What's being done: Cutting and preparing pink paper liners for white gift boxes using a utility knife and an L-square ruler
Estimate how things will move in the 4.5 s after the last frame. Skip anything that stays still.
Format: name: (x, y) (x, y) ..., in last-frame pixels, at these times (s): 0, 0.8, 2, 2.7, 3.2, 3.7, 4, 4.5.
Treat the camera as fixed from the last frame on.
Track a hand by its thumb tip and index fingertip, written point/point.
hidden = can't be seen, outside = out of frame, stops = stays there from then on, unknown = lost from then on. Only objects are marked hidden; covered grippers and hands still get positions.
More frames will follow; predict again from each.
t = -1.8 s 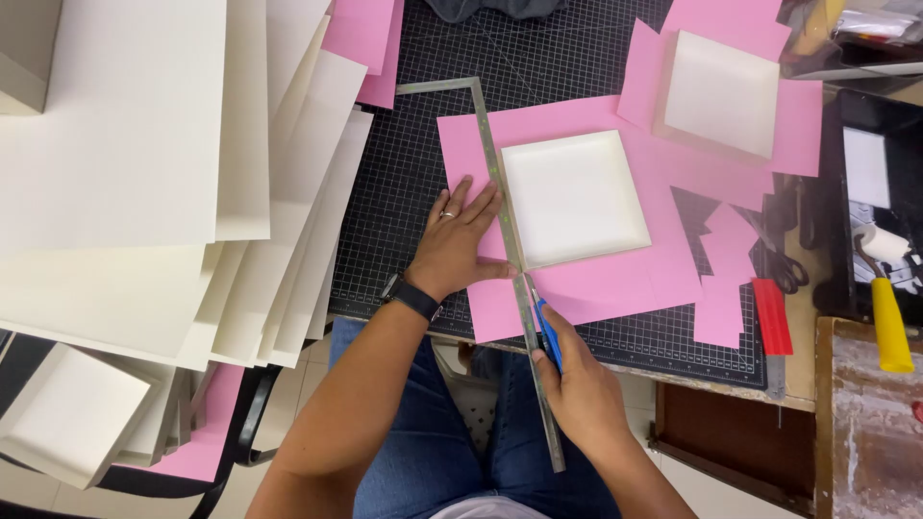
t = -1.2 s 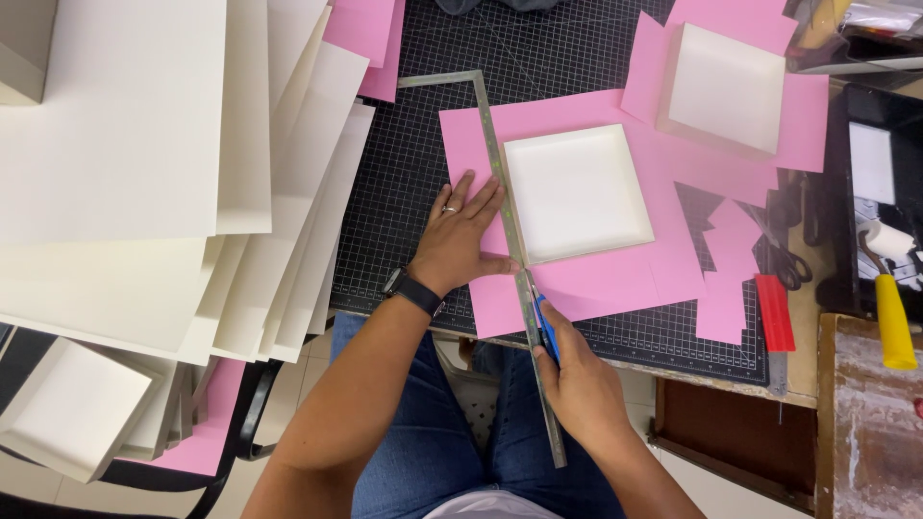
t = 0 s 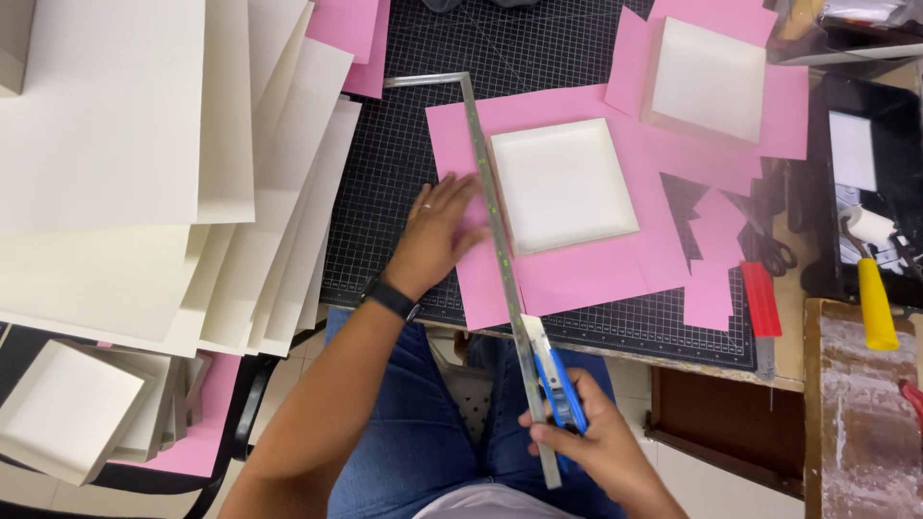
blue utility knife: (555, 378) (709, 358) (631, 376) (614, 355) (612, 353) (621, 321) (609, 304) (610, 342)
metal L-square ruler: (500, 245) (635, 220) (591, 308) (580, 263) stops
shallow white box: (564, 185) (472, 218) (486, 217) (518, 185) stops
pink paper liner sheet: (577, 277) (573, 211) (585, 231) (609, 197) stops
left hand: (490, 232)/(481, 181) (544, 277)/(539, 271) (546, 285)/(555, 247) (563, 259)/(599, 257) (585, 283)/(588, 263) stops
right hand: (532, 427)/(545, 390) (669, 392)/(671, 334) (598, 408)/(603, 365) (583, 385)/(589, 352) (582, 382)/(587, 348) (610, 341)/(628, 299) (601, 328)/(613, 286) (576, 372)/(624, 323)

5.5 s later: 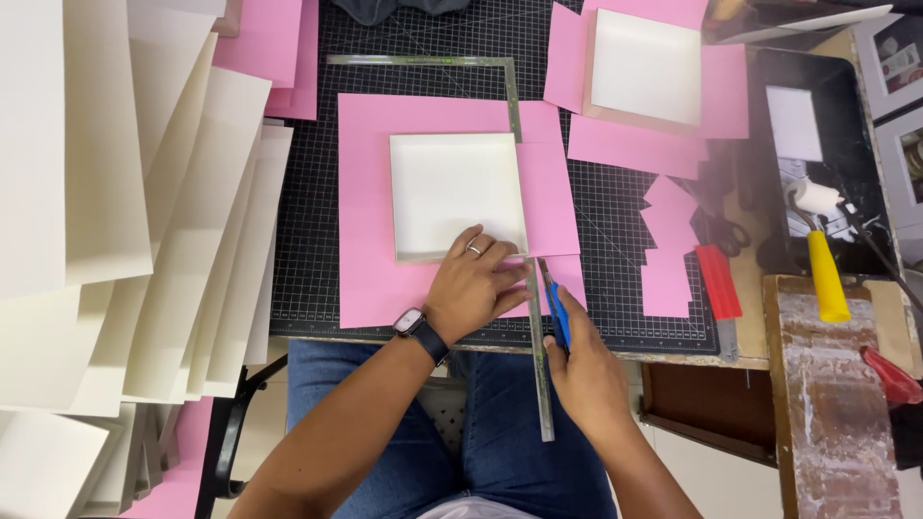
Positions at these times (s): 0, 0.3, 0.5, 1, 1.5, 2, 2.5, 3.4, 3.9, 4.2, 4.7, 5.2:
blue utility knife: (557, 308) (553, 308) (548, 306) (555, 366) (618, 344) (584, 380) (585, 409) (542, 431) (646, 302) (620, 224) (553, 163) (535, 164)
metal L-square ruler: (529, 268) (530, 269) (531, 269) (532, 276) (533, 271) (536, 285) (539, 305) (522, 317) (542, 305) stops
shallow white box: (457, 196) (457, 196) (457, 196) (457, 196) (457, 196) (461, 208) (472, 238) stops
pink paper liner sheet: (549, 199) (549, 199) (549, 199) (549, 199) (549, 199) (554, 210) (567, 231) (558, 231) stops
small pink paper offcut: hidden hidden hidden (562, 285) (594, 285) (632, 283) stops
left hand: (534, 292)/(525, 273) (534, 293)/(526, 271) (531, 293)/(529, 271) (534, 294)/(523, 274) (534, 295)/(528, 274) (537, 306)/(535, 283) (507, 189)/(531, 160) (505, 183)/(522, 164) (505, 184)/(523, 164) (502, 183)/(518, 165) stops
right hand: (549, 341)/(562, 289) (546, 342)/(560, 288) (543, 339)/(554, 288) (555, 408)/(565, 348) (612, 375)/(628, 321) (552, 412)/(573, 382) (562, 435)/(565, 402) (540, 418)/(520, 430) (604, 318)/(623, 288) (599, 238)/(608, 216) (543, 193)/(555, 146) (536, 195)/(538, 148)

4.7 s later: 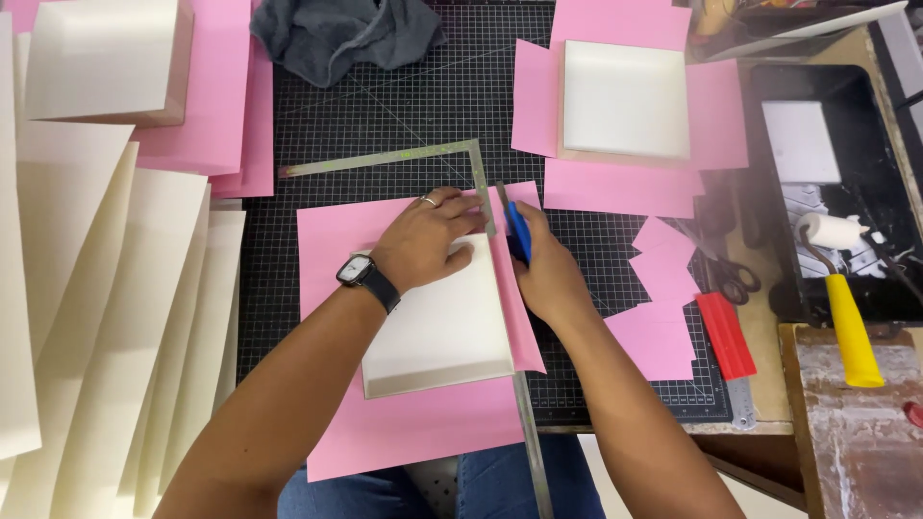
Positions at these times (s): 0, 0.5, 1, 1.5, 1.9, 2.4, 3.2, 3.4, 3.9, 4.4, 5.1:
blue utility knife: (516, 228) (499, 228) (535, 305) (631, 347) (590, 485) (622, 451) (583, 440) (582, 440) (586, 443) (543, 410) (531, 395)
metal L-square ruler: (519, 381) (521, 380) (522, 381) (523, 382) (521, 380) (530, 299) (514, 309) (516, 308) (517, 308) (520, 311) (524, 312)
shallow white box: (436, 314) (436, 314) (436, 314) (436, 314) (429, 311) (384, 313) (429, 263) stops
pink paper liner sheet: (519, 317) (519, 317) (519, 317) (519, 317) (529, 306) (410, 224) (407, 173) stops
small pink paper offcut: hidden (519, 207) (519, 207) (611, 286) (629, 302) stops
left hand: (469, 250)/(480, 225) (468, 249)/(479, 226) (467, 248)/(479, 225) (464, 247)/(485, 217) (439, 369)/(446, 324) (441, 382)/(456, 342) (487, 274)/(511, 229) (494, 272)/(513, 288) (494, 265)/(501, 282) (495, 261)/(501, 279) (500, 262)/(505, 275)
right hand: (507, 263)/(517, 208) (502, 262)/(501, 210) (528, 337)/(529, 279) (616, 380)/(639, 326) (558, 515)/(570, 488) (578, 483)/(582, 431) (556, 473)/(563, 428) (557, 474)/(559, 429) (559, 476)/(566, 428) (528, 435)/(545, 372) (519, 419)/(530, 359)

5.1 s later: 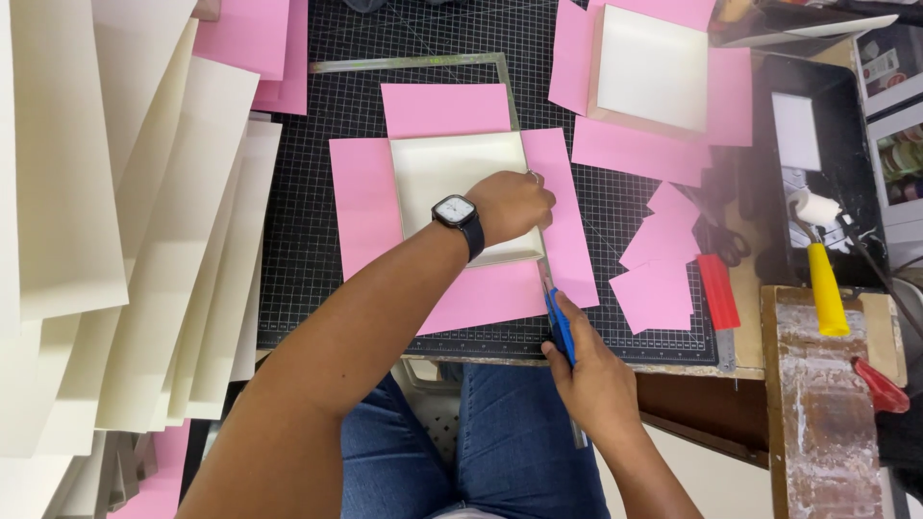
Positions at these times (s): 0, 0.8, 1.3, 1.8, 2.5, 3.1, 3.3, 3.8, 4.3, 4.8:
blue utility knife: (560, 326) (571, 375) (612, 379) (672, 343) (591, 416) (547, 410) (545, 402) (545, 400) (506, 342) (500, 338)
metal L-square ruler: (542, 259) (545, 261) (544, 257) (554, 216) (496, 258) (464, 261) stops
shallow white box: (464, 199) (464, 199) (464, 199) (474, 215) (525, 198) stops
pink paper liner sheet: (446, 110) (446, 110) (446, 110) (441, 126) (496, 109) stops
left hand: (523, 210)/(527, 223) (530, 213)/(528, 222) (450, 207)/(480, 167) (423, 261)/(406, 201) (453, 220)/(454, 198) (454, 229)/(453, 226) (454, 243)/(452, 209) (464, 271)/(451, 208) stops
right hand: (548, 347)/(560, 293) (572, 413)/(576, 354) (578, 421)/(589, 391) (624, 387)/(614, 331) (545, 469)/(547, 402) (509, 454)/(513, 406) (509, 442)/(513, 401) (519, 435)/(528, 395) (497, 375)/(511, 317) (491, 368)/(502, 313)

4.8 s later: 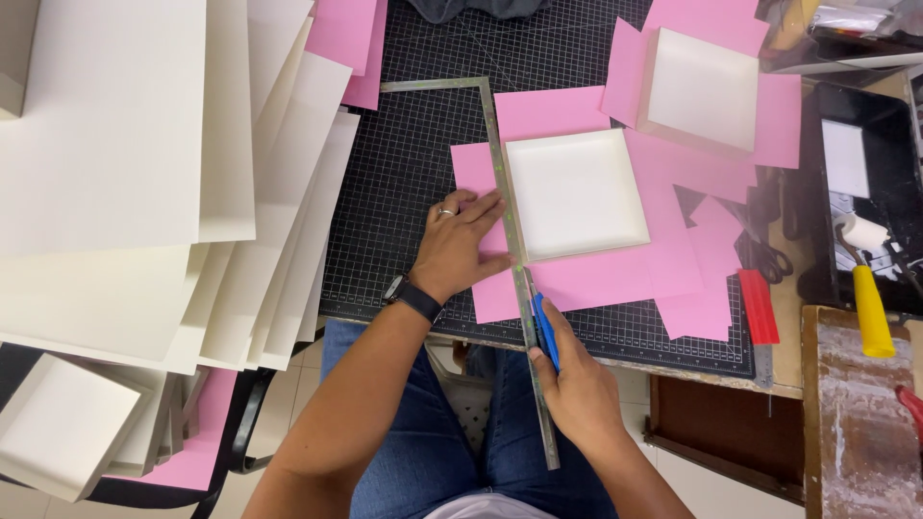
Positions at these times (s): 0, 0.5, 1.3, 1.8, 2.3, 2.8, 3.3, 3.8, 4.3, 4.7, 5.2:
blue utility knife: (544, 324) (535, 317) (576, 379) (677, 382) (698, 363) (704, 356) (609, 382) (586, 373) (605, 362) (584, 331) (573, 328)
metal L-square ruler: (515, 248) (515, 248) (516, 250) (571, 246) (612, 233) (631, 227) (571, 290) (558, 282) stops
shallow white box: (577, 195) (577, 195) (577, 195) (581, 192) (486, 208) stops
pink paper liner sheet: (551, 111) (551, 111) (551, 111) (570, 110) (389, 190) (386, 206) (397, 208) (390, 203) stops
left hand: (513, 262)/(505, 203) (512, 262)/(505, 203) (514, 261)/(506, 203) (504, 246)/(554, 226) (523, 287)/(533, 279) (564, 250)/(596, 249) (524, 242)/(572, 205) (530, 281)/(553, 283) (564, 308)/(562, 284) (563, 310)/(558, 283) (559, 313)/(551, 285)
right hand: (534, 351)/(547, 302) (531, 350)/(543, 299) (554, 407)/(574, 384) (626, 433)/(619, 362) (653, 401)/(647, 342) (663, 383)/(661, 334) (573, 413)/(581, 366) (557, 403)/(565, 359) (583, 392)/(617, 341) (572, 358)/(590, 315) (563, 356)/(578, 311)

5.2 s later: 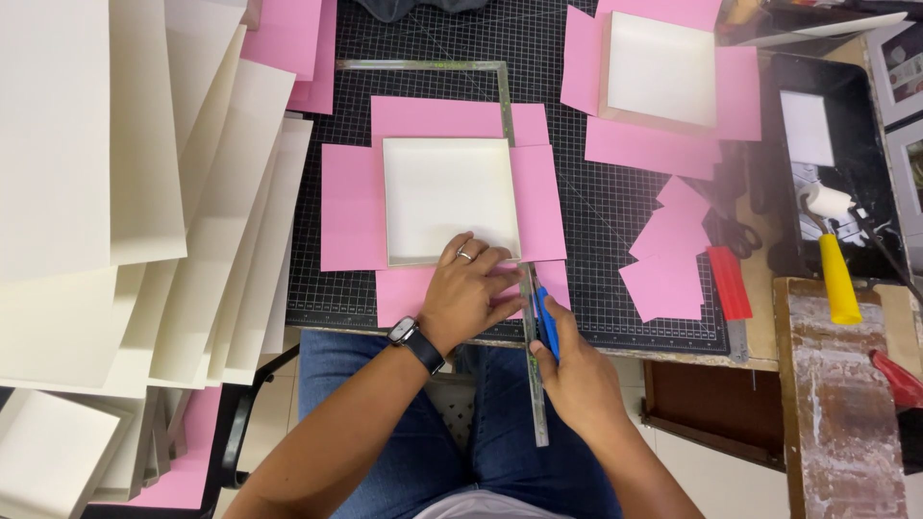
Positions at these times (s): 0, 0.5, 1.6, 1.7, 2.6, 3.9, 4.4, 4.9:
blue utility knife: (544, 317) (551, 374) (553, 314) (550, 315) (598, 324) (569, 185) (563, 168) (558, 145)
small pink paper offcut: hidden (559, 284) (559, 284) (559, 284) (587, 281) (624, 272) stops
left hand: (528, 303)/(519, 276) (528, 302)/(522, 275) (528, 302)/(523, 274) (528, 301)/(522, 275) (527, 300)/(522, 275) (489, 149)/(519, 135) (492, 154)/(513, 134) (494, 153)/(508, 134)
right hand: (536, 345)/(548, 299) (547, 406)/(556, 357) (545, 343)/(559, 298) (541, 344)/(555, 298) (586, 354)/(607, 311) (554, 212)/(565, 195) (544, 199)/(556, 181) (543, 170)/(564, 129)

